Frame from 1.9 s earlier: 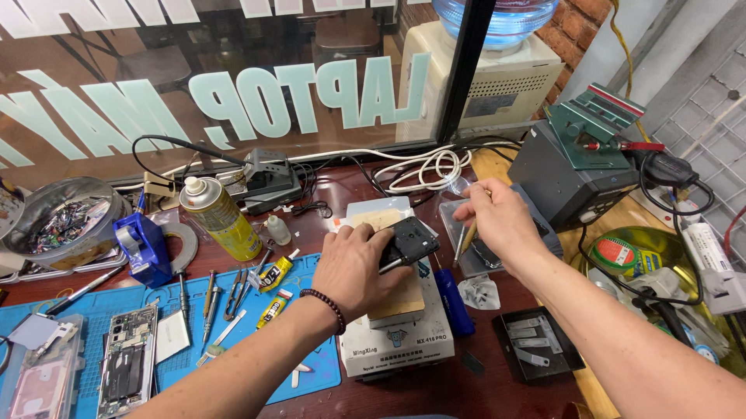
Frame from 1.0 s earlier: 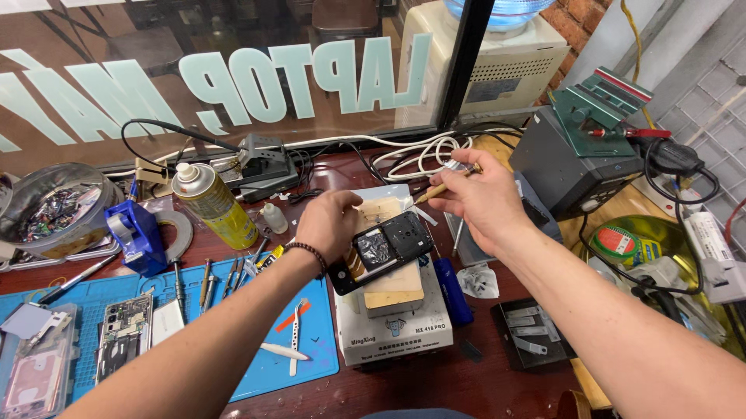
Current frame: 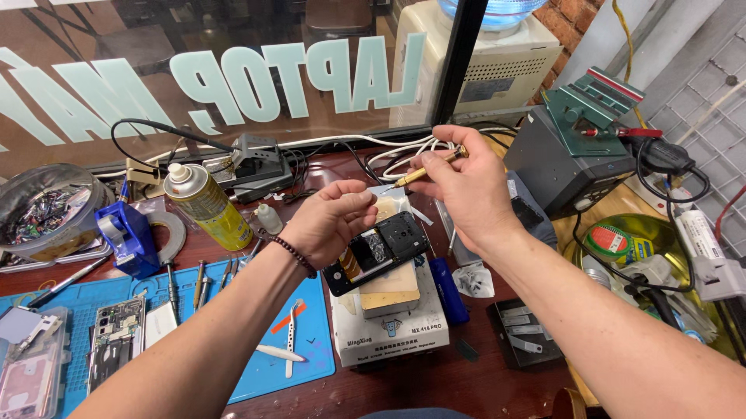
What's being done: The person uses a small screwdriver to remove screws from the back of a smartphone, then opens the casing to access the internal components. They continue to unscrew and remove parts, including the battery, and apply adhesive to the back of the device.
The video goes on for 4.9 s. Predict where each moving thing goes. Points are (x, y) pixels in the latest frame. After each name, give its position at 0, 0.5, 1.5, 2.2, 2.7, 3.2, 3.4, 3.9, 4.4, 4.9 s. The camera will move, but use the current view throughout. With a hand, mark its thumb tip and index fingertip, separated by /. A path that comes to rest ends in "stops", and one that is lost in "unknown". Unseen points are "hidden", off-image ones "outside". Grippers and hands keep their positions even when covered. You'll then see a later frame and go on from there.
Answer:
small gold screwdriver: (421, 172) (418, 168) (420, 156) (420, 159) (417, 163) (423, 170) (416, 186) (413, 187) (406, 185) (406, 186)
left hand: (364, 194)/(363, 189) (366, 192)/(369, 187) (369, 177)/(372, 177) (369, 181)/(373, 181) (375, 185)/(376, 183) (396, 191)/(394, 172) (397, 247)/(386, 220) (401, 262)/(390, 221) (400, 267)/(390, 225) (398, 269)/(389, 225)
right hand: (428, 156)/(433, 135) (423, 150)/(427, 129) (423, 139)/(426, 125) (421, 144)/(426, 130) (418, 149)/(418, 136) (419, 154)/(420, 144) (414, 170)/(416, 158) (407, 175)/(408, 162) (403, 184)/(399, 164) (404, 183)/(395, 160)

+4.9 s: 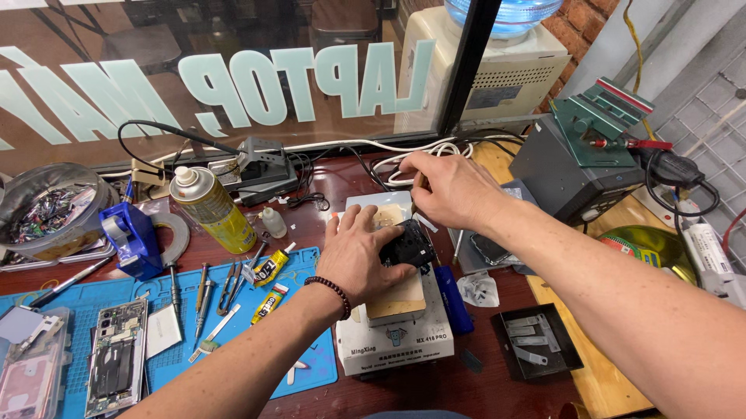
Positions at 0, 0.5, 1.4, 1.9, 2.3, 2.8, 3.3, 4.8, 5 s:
small gold screwdriver: (417, 193) (418, 192) (414, 196) (414, 193) (422, 194) (422, 197) (426, 201) (432, 203) (434, 205)
right hand: (415, 190)/(407, 167) (415, 188)/(404, 165) (404, 203)/(410, 181) (408, 192)/(404, 175) (424, 182)/(426, 170) (422, 187)/(423, 174) (425, 192)/(427, 177) (433, 187)/(432, 173) (436, 190)/(434, 176)

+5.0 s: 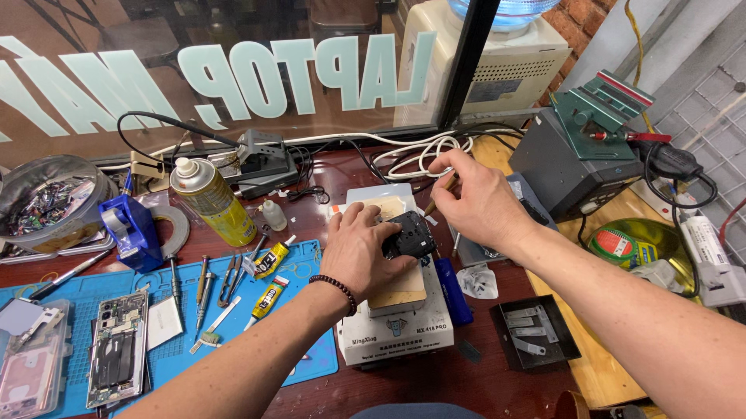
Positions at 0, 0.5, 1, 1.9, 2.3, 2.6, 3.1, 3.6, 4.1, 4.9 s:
left hand: (410, 265)/(397, 229) (410, 265)/(396, 227) (410, 263)/(397, 226) (411, 229)/(404, 223) (407, 232)/(399, 225) (406, 231)/(399, 225) (407, 233)/(398, 224) (410, 264)/(408, 238) (406, 260)/(408, 236) (401, 263)/(408, 232)
right hand: (440, 183)/(439, 169) (444, 189)/(442, 176) (439, 190)/(437, 178) (441, 188)/(445, 179) (441, 188)/(443, 176) (439, 187)/(443, 176) (438, 189)/(441, 175) (441, 187)/(440, 170) (434, 190)/(432, 175) (417, 204)/(418, 184)

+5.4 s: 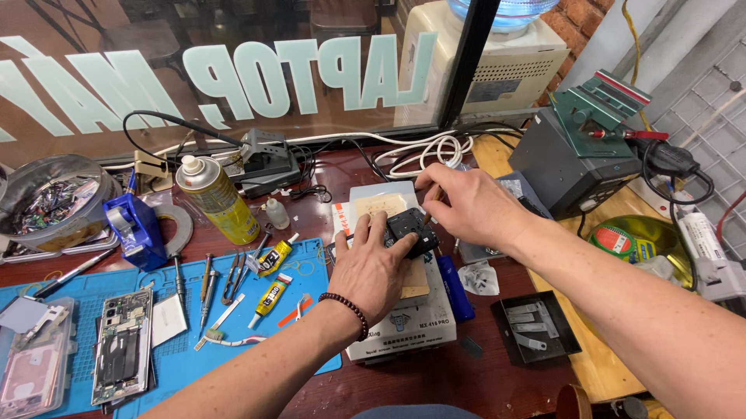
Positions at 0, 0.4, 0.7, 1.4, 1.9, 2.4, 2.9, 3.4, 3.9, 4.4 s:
small gold screwdriver: (432, 208) (433, 206) (434, 202) (451, 177) (427, 167) (423, 171) (422, 174) (421, 175) (420, 182) (420, 205)
left hand: (404, 265)/(413, 235) (403, 265)/(413, 235) (403, 259)/(407, 226) (372, 193)/(369, 195) (374, 182)/(377, 197) (373, 187)/(375, 202) (372, 191)/(375, 207) (376, 197)/(378, 210) (382, 201)/(381, 217) (369, 234)/(376, 208)
right hand: (425, 204)/(424, 186) (424, 207)/(422, 183) (426, 209)/(422, 183) (448, 174)/(452, 149) (427, 158)/(433, 132) (421, 162)/(426, 141) (424, 168)/(429, 143) (419, 170)/(417, 145) (417, 178)/(417, 155) (415, 202)/(412, 184)

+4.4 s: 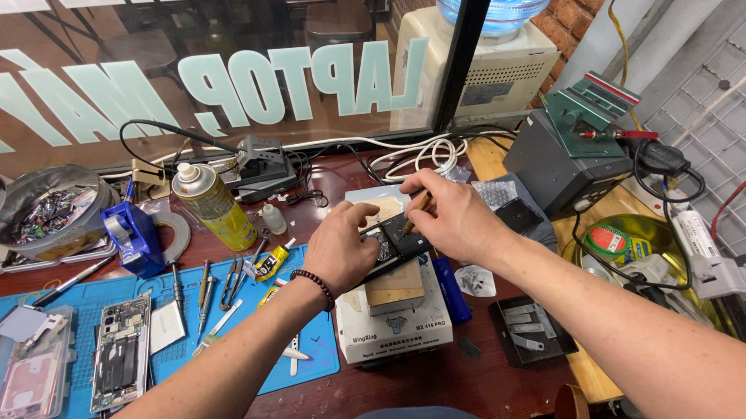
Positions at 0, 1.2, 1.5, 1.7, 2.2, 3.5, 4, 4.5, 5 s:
black smartphone with open back: (384, 249) (380, 247) (379, 245) (380, 245) (381, 246) (384, 203) (363, 197) (389, 242) (382, 245)
small gold screwdriver: (416, 212) (402, 209) (395, 208) (396, 206) (400, 203) hidden hidden hidden (476, 202)
left hand: (366, 242)/(373, 215) (390, 271)/(390, 234) (392, 269)/(392, 233) (393, 269)/(391, 235) (393, 270)/(392, 234) (379, 214)/(382, 204) (337, 167)/(385, 174) (389, 265)/(387, 236) (377, 231)/(371, 219)
right hand: (412, 209)/(408, 192) (393, 215)/(391, 192) (388, 215)/(388, 197) (391, 215)/(391, 195) (396, 212)/(398, 194) (405, 264)/(418, 255) (414, 257)/(416, 252) (461, 200)/(453, 205) (485, 170)/(476, 176)

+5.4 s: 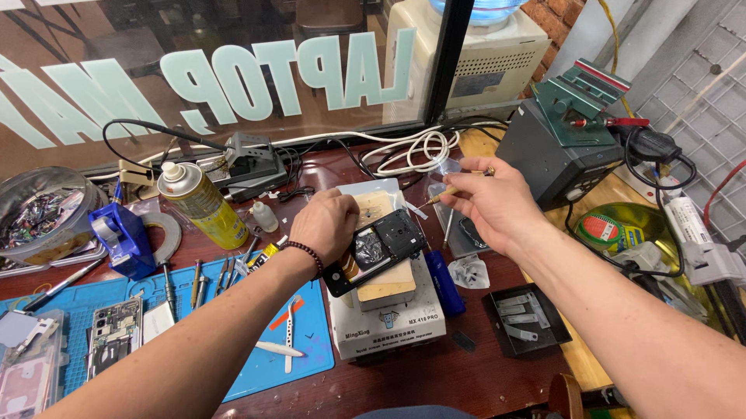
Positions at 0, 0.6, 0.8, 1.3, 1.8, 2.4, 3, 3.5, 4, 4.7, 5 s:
small gold screwdriver: (455, 189) (409, 173) (400, 170) (398, 168) (391, 174) (386, 185) (387, 186) (386, 188) (392, 195) (388, 199) (374, 197)
left hand: (354, 216)/(353, 217) (348, 197)/(350, 194) (344, 195)/(347, 192) (343, 191)/(346, 189) (349, 197)/(351, 194) (365, 217)/(359, 193) (363, 214)/(360, 192) (361, 217)/(360, 194) (353, 229)/(355, 209) (376, 244)/(362, 221) (385, 260)/(365, 226)
right hand: (458, 174)/(460, 165) (410, 157)/(412, 145) (399, 152)/(401, 139) (399, 152)/(399, 138) (391, 160)/(388, 147) (383, 171)/(379, 161) (382, 173)/(379, 162) (382, 175)/(378, 164) (387, 181)/(384, 168) (382, 190)/(380, 178) (366, 203)/(372, 181)

